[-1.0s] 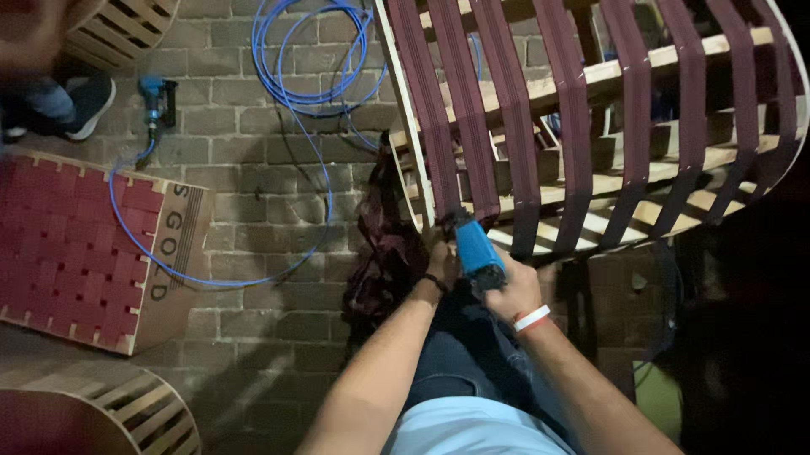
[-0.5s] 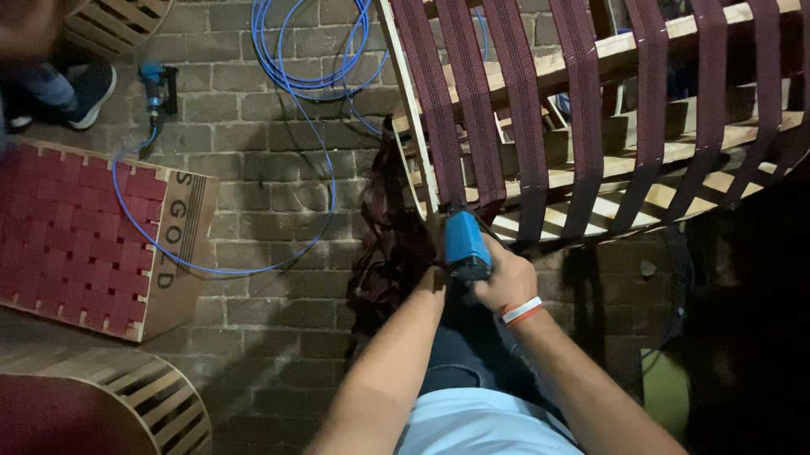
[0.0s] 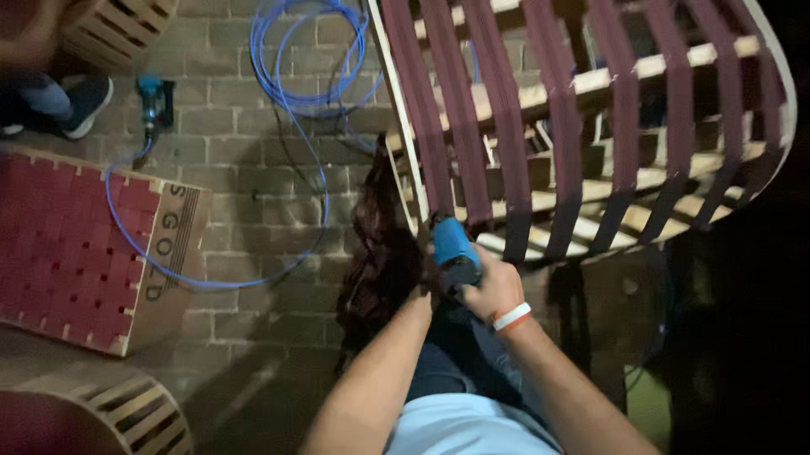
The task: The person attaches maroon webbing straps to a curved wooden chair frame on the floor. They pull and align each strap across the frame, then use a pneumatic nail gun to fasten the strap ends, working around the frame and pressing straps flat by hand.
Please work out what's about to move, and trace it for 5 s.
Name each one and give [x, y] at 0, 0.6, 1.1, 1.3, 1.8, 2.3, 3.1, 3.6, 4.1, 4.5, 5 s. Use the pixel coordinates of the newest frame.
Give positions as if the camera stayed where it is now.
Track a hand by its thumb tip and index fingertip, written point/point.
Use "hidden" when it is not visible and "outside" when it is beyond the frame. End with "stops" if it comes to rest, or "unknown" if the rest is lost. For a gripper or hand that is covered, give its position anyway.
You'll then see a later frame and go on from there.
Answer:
blue pneumatic nail gun: [454, 252] [498, 136] [499, 138] [488, 138] [451, 134] [438, 117] [396, 2] outside [565, 54] [809, 199] outside
curved wooden chair frame with maroon straps: [576, 120] [574, 86] [569, 87] [567, 95] [571, 96] [574, 93] [566, 68] [570, 81] [575, 81] [562, 84] [583, 79]
left hand: [463, 238]/[457, 233] [425, 100]/[390, 91] [426, 113]/[406, 109] [430, 117]/[396, 120] [430, 114]/[407, 111] [394, 120]/[405, 125] [405, 107]/[406, 96] [407, 111]/[407, 105] [410, 121]/[393, 105] [596, 160]/[592, 98] [542, 158]/[537, 95]
right hand: [464, 280]/[468, 246] [487, 196]/[496, 201] [495, 210]/[503, 210] [488, 210]/[499, 205] [463, 210]/[471, 199] [456, 195]/[461, 188] [426, 91]/[437, 91] [471, 74]/[479, 81] [546, 140]/[553, 148] [694, 241]/[703, 258] outside

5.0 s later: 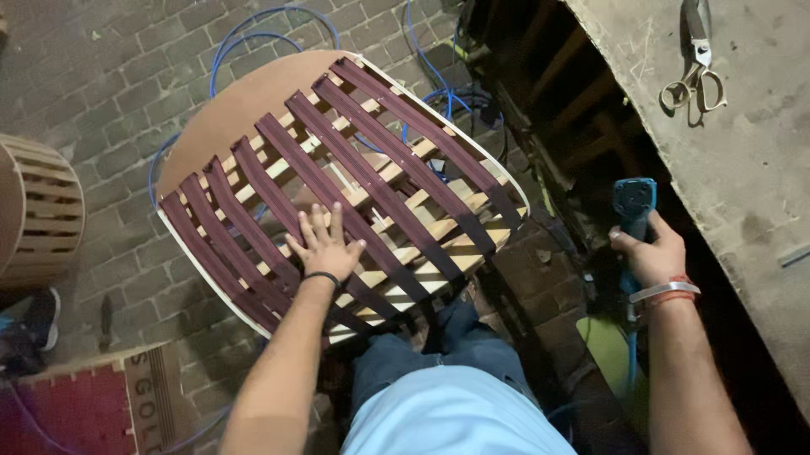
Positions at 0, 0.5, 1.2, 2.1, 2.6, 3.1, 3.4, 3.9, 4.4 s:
blue pneumatic nail gun: [633, 212] [604, 212] [696, 187] [687, 173] hidden hidden hidden hidden hidden
curved wooden chair frame with maroon straps: [342, 196] [339, 196] [331, 192] [317, 199] [348, 202] [370, 217] [368, 220] [340, 196] [331, 185]
left hand: [363, 245]/[334, 203] [412, 233]/[371, 178] [409, 236]/[367, 176] [379, 236]/[358, 189] [385, 242]/[357, 196] [390, 286]/[357, 239] [394, 293]/[360, 248] [377, 271]/[336, 229] [402, 290]/[381, 252]
right hand: [607, 236]/[617, 216] [585, 238]/[595, 216] [669, 211]/[703, 179] [414, 270]/[406, 244] [395, 270]/[409, 219] [423, 283]/[443, 233] [422, 298]/[443, 242] [399, 271]/[403, 210] [414, 243]/[398, 189]

